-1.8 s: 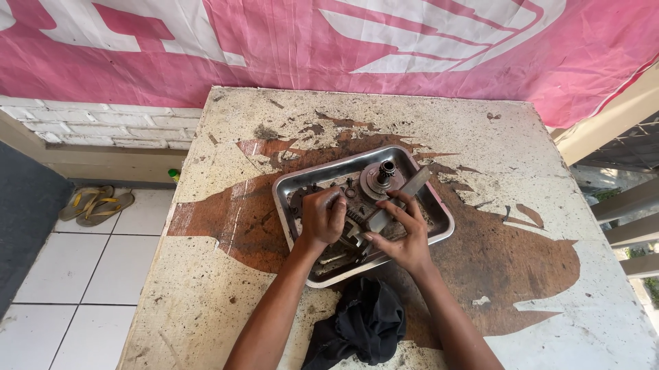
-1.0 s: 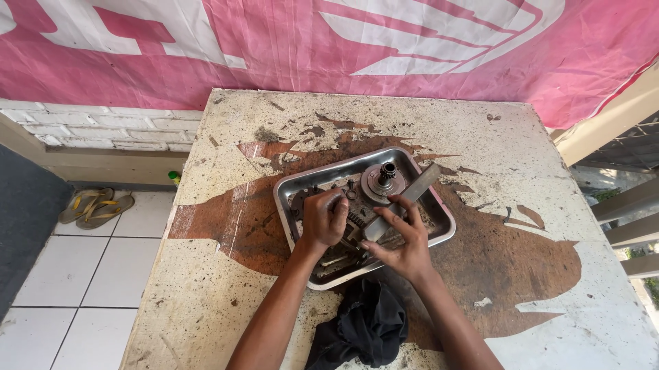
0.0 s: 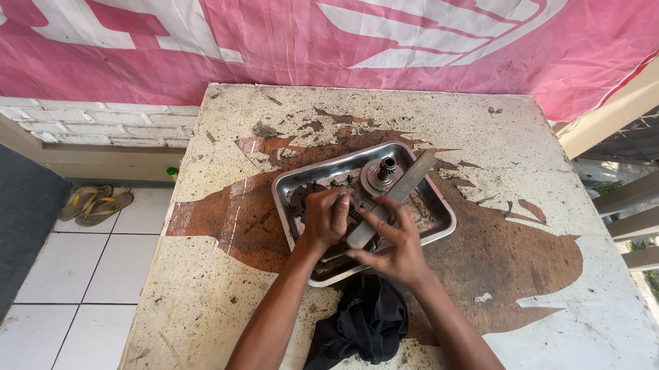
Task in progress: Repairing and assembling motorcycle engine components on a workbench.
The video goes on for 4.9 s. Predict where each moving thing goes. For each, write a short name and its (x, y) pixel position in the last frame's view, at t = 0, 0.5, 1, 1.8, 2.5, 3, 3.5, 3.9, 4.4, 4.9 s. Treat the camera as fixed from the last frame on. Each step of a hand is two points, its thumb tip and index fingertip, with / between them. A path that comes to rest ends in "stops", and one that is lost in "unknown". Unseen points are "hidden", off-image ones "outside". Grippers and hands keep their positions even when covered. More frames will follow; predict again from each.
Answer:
flat metal file: (392, 199) (384, 208) (393, 201) (391, 202) (383, 206) (378, 209) (393, 202) (400, 193) (390, 199) (377, 209)
left hand: (345, 196)/(350, 210) (346, 197)/(351, 209) (345, 196)/(349, 209) (357, 207)/(350, 209) (349, 199)/(345, 211) (351, 198)/(347, 211) (347, 195)/(345, 211) (337, 190)/(346, 207) stops
right hand: (347, 251)/(358, 210) (341, 262)/(352, 219) (346, 250)/(365, 207) (345, 254)/(362, 215) (339, 261)/(355, 220) (339, 274)/(349, 227) (352, 256)/(359, 216) (367, 231)/(373, 199) (351, 251)/(356, 214) (342, 269)/(344, 229)

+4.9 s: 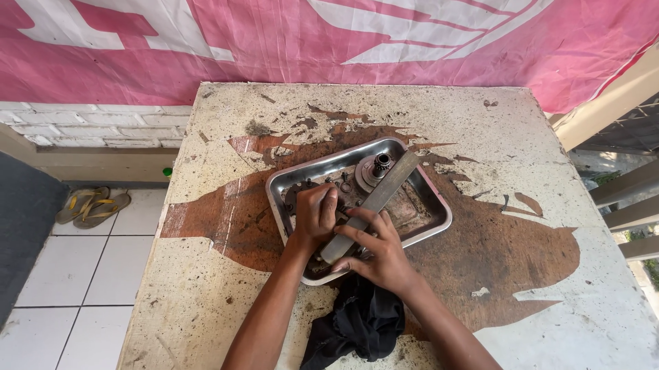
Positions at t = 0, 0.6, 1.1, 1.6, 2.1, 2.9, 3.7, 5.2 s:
flat metal file: (370, 207) (388, 203) (390, 200) (393, 197) (387, 199) (393, 198) (381, 207) (390, 200)
right hand: (335, 267)/(337, 227) (354, 255)/(357, 219) (357, 247)/(362, 212) (364, 241)/(369, 207) (350, 249)/(356, 213) (354, 239)/(365, 204) (346, 269)/(348, 229) (354, 253)/(371, 204)

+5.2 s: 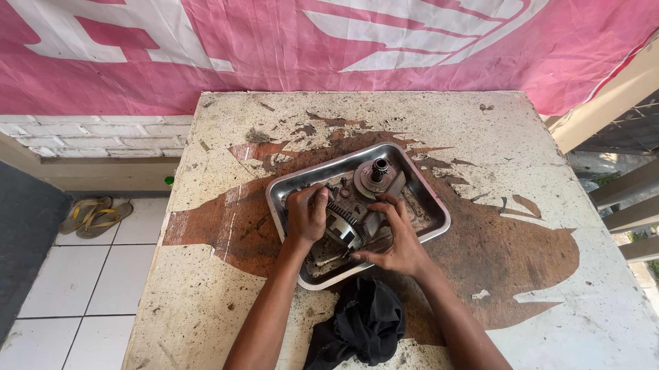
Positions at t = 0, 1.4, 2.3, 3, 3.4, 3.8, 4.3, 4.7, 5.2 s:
left hand: (320, 191)/(330, 204) (330, 197)/(342, 213) (335, 192)/(341, 209) (329, 189)/(339, 206) (323, 186)/(334, 204) (329, 187)/(336, 208) (334, 192)/(341, 205) (330, 191)/(340, 211) (334, 191)/(344, 204)
right hand: (351, 257)/(367, 208) (354, 252)/(357, 207) (352, 249)/(364, 206) (357, 239)/(360, 204) (352, 239)/(349, 203) (357, 236)/(357, 196) (355, 241)/(356, 200) (351, 260)/(353, 215) (352, 255)/(354, 216)

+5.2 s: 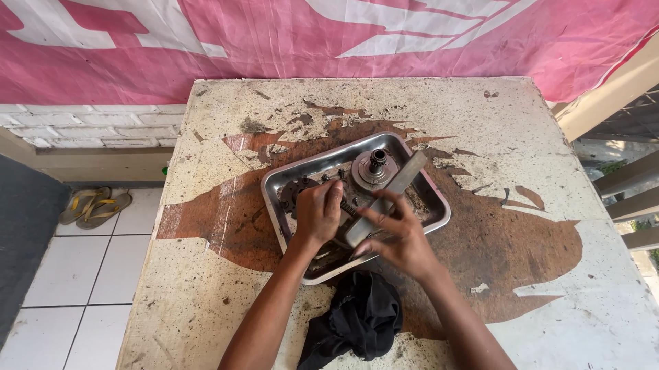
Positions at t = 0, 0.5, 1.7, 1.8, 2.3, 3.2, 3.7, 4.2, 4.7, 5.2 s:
flat metal file: (386, 199) (372, 212) (397, 195) (400, 194) (414, 193) (390, 205) (397, 201) (384, 206) (372, 218) (392, 205)
left hand: (335, 183)/(345, 196) (337, 188)/(342, 202) (346, 189)/(338, 207) stops
right hand: (353, 248)/(355, 209) (341, 268)/(340, 228) (354, 240)/(365, 200) (354, 237)/(366, 199) (360, 234)/(373, 200) (351, 252)/(360, 217) (357, 244)/(369, 210) (346, 262)/(353, 225) (333, 279)/(337, 239) (358, 246)/(366, 213)

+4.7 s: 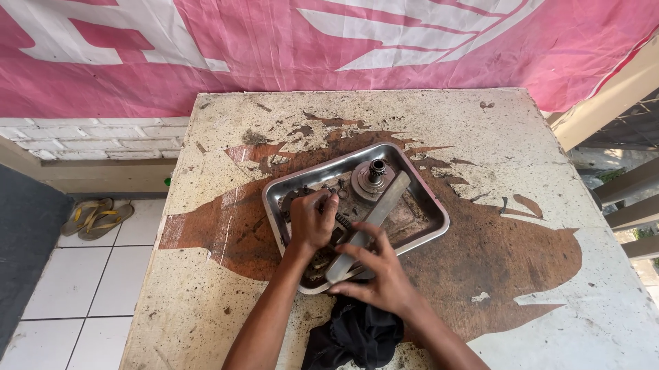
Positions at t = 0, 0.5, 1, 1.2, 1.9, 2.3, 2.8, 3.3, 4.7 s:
flat metal file: (369, 227) (388, 214) (380, 217) (388, 211) (377, 220) (391, 205) (373, 220) (369, 224) (377, 221)
right hand: (330, 288)/(334, 248) (355, 255)/(363, 222) (344, 273)/(350, 236) (355, 255)/(362, 223) (338, 268)/(345, 229) (355, 240)/(366, 206) (337, 271)/(343, 232) (334, 281)/(338, 241) (338, 275)/(344, 236)

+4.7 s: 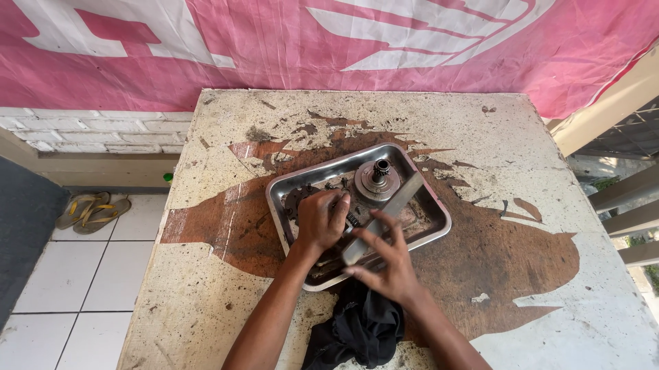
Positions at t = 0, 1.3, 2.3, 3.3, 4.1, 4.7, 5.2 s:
flat metal file: (383, 218) (380, 215) (373, 214) (380, 213) (398, 204) (392, 203) (388, 205)
left hand: (345, 198)/(343, 214) (344, 199)/(348, 209) (332, 184)/(341, 210) stops
right hand: (343, 270)/(350, 232) (343, 266)/(349, 226) (337, 263)/(346, 221) (341, 258)/(358, 217) (358, 234)/(377, 203) (354, 235)/(371, 202) (349, 243)/(366, 208)

